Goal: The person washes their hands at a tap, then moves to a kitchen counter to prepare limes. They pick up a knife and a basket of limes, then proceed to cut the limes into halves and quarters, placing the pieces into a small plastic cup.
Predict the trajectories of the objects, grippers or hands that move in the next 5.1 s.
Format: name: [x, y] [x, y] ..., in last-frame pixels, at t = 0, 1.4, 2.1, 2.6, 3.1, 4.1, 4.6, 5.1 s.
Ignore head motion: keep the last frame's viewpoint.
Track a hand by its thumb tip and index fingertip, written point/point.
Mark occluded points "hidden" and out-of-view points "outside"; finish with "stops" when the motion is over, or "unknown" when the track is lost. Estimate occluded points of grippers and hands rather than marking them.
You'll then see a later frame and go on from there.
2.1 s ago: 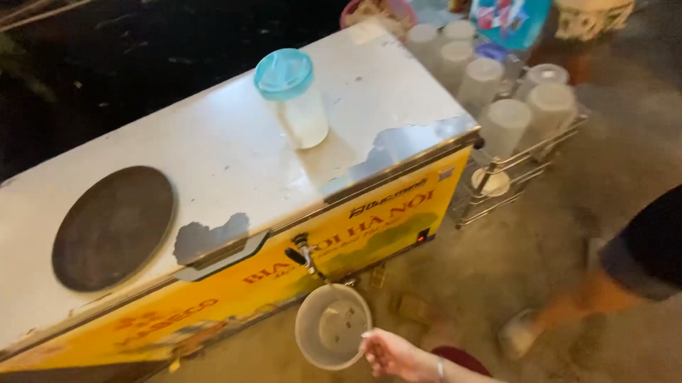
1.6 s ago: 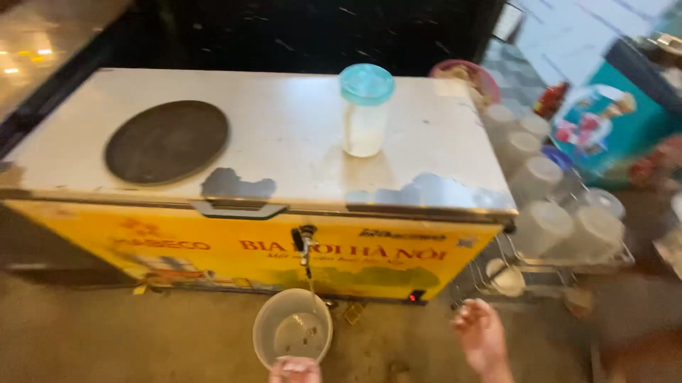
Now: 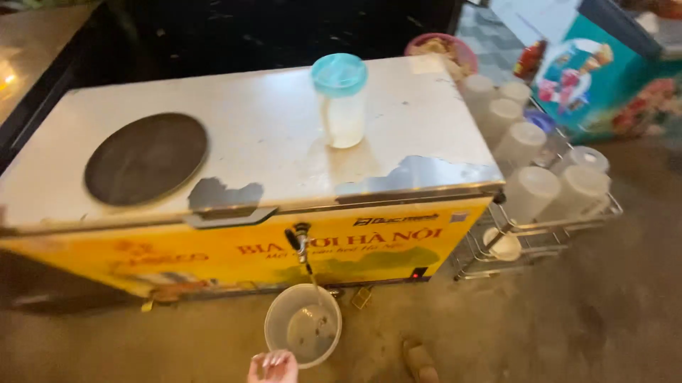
round dark serving tray: [146, 159] [146, 159] [146, 159] [146, 159] [146, 159] [146, 159] [139, 210] hidden
left hand: [255, 350]/[260, 355] [261, 340]/[282, 307] [228, 370]/[256, 305] [226, 360]/[259, 301] [239, 338]/[266, 296] [137, 204]/[96, 209] [162, 230]/[162, 230] unknown

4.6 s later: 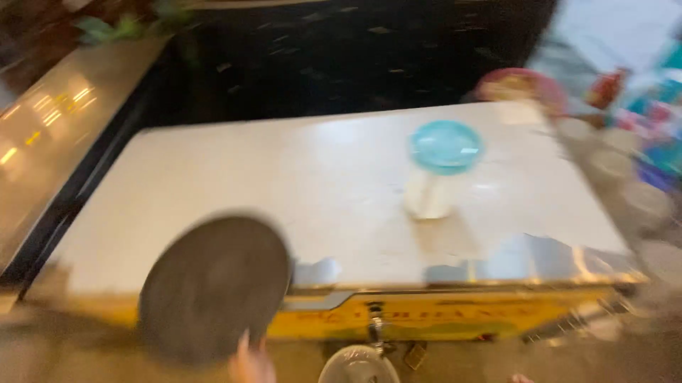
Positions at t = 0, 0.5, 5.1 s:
round dark serving tray: [215, 289] hidden outside

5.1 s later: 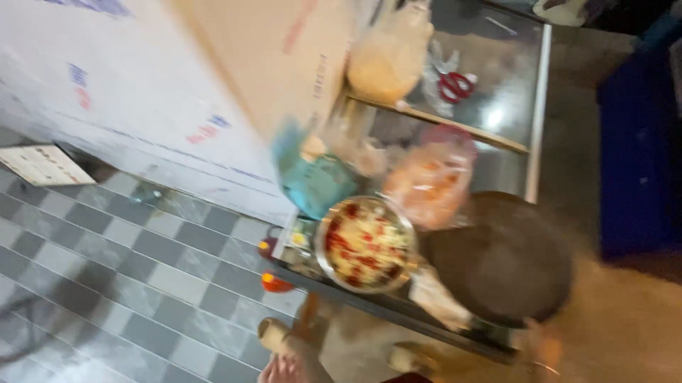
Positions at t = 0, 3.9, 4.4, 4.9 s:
right hand: [494, 321]/[489, 329] outside outside outside

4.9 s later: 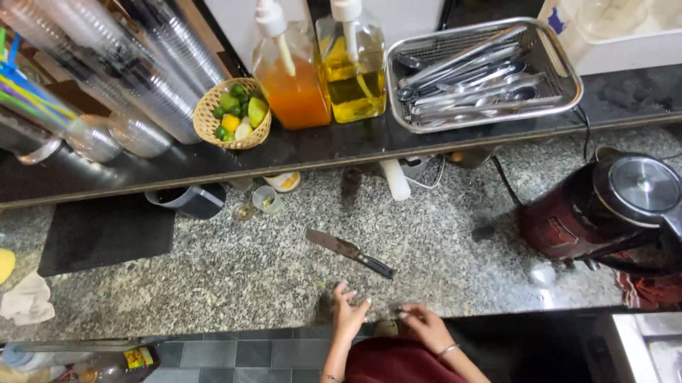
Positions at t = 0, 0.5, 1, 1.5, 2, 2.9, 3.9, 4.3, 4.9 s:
black-handled kitchen knife: [350, 252] [352, 260] hidden hidden hidden hidden hidden [353, 215] [370, 262]
small wicker basket of limes: [232, 114] [232, 114] [232, 114] [232, 114] [232, 114] [240, 127] [301, 274] stops
left hand: [367, 300]/[344, 283] [338, 303]/[339, 294] [302, 322]/[307, 314] [288, 318]/[309, 289] [307, 283]/[311, 268] [166, 323]/[176, 310] [279, 275]/[274, 269] [267, 284]/[262, 273] [297, 287]/[288, 271]
right hand: [411, 313]/[409, 307] [377, 281]/[383, 267] [410, 185]/[391, 185] [393, 279]/[378, 271] [372, 261]/[366, 250] [235, 173]/[239, 168] [370, 150]/[363, 148] [343, 248]/[343, 226] [347, 288]/[342, 276]

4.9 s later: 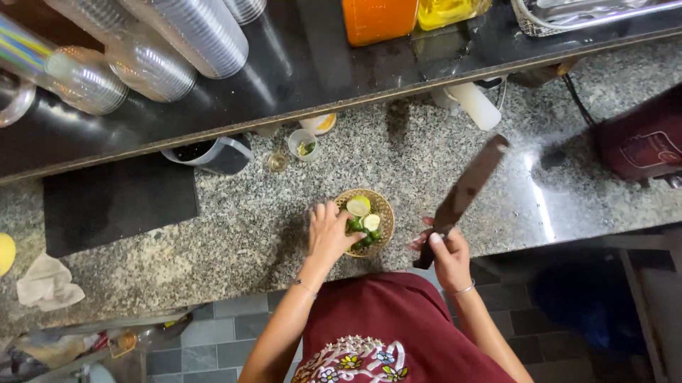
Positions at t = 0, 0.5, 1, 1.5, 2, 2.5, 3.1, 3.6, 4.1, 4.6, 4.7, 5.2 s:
black-handled kitchen knife: [460, 202] [422, 221] [358, 223] [386, 205] [395, 198] [385, 199] [371, 188] [375, 185] [377, 188] [357, 193] [359, 195] [343, 195]
small clear plastic cup: [304, 145] [304, 145] [304, 145] [304, 145] [304, 144] [330, 187] [324, 191] stops
small dark green lime: [353, 224] [359, 227] [347, 228] [352, 223] [370, 215] [363, 211] [338, 207] [337, 206] [336, 209] [323, 209] [325, 210] [321, 198]
left hand: [364, 237]/[348, 220] [362, 234]/[361, 223] [359, 240]/[353, 216] [361, 240]/[346, 205] [318, 160]/[279, 130] [344, 202]/[317, 170] [342, 219]/[338, 192] [334, 214]/[333, 195] [341, 218]/[340, 202] [335, 216]/[331, 200] [334, 218]/[330, 202] [326, 209]/[324, 195]
right hand: [441, 233]/[424, 220] [430, 244]/[414, 251] [373, 247]/[369, 220] [366, 234]/[370, 226] [375, 218]/[378, 214] [368, 216]/[370, 215] [353, 206]/[355, 204] [357, 202]/[357, 205] [355, 206]/[355, 198] [361, 201]/[354, 193] [363, 201]/[353, 191] [351, 207]/[353, 182]

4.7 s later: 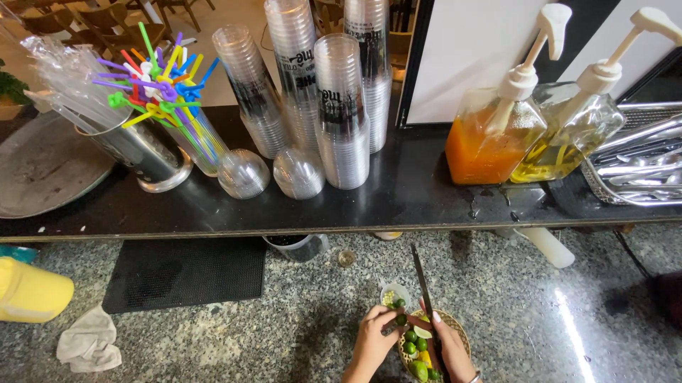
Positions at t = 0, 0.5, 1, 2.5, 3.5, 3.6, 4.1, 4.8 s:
black-handled kitchen knife: [428, 309] [418, 306] [430, 336] [387, 332] [389, 328] [388, 324] [388, 312] [386, 300]
small dark green lime: [402, 319] [396, 305] [389, 303] [397, 304] [397, 304] [397, 304] [397, 304] hidden
light green cut lime piece: [419, 369] [419, 369] [419, 369] [388, 331] [385, 320] [391, 325] [390, 320] [390, 306]
left hand: [403, 328]/[401, 310] [394, 317]/[392, 301] [384, 309]/[384, 294] [380, 339]/[380, 330] [379, 329]/[380, 317] [382, 333]/[384, 326] [385, 330]/[384, 316] [388, 325]/[383, 309]
right hand: [434, 316]/[420, 303] [427, 320]/[427, 295] [428, 331]/[428, 301] [403, 357]/[399, 320] [406, 351]/[406, 311] [405, 350]/[402, 312] [402, 333]/[397, 308] [399, 322]/[392, 305]

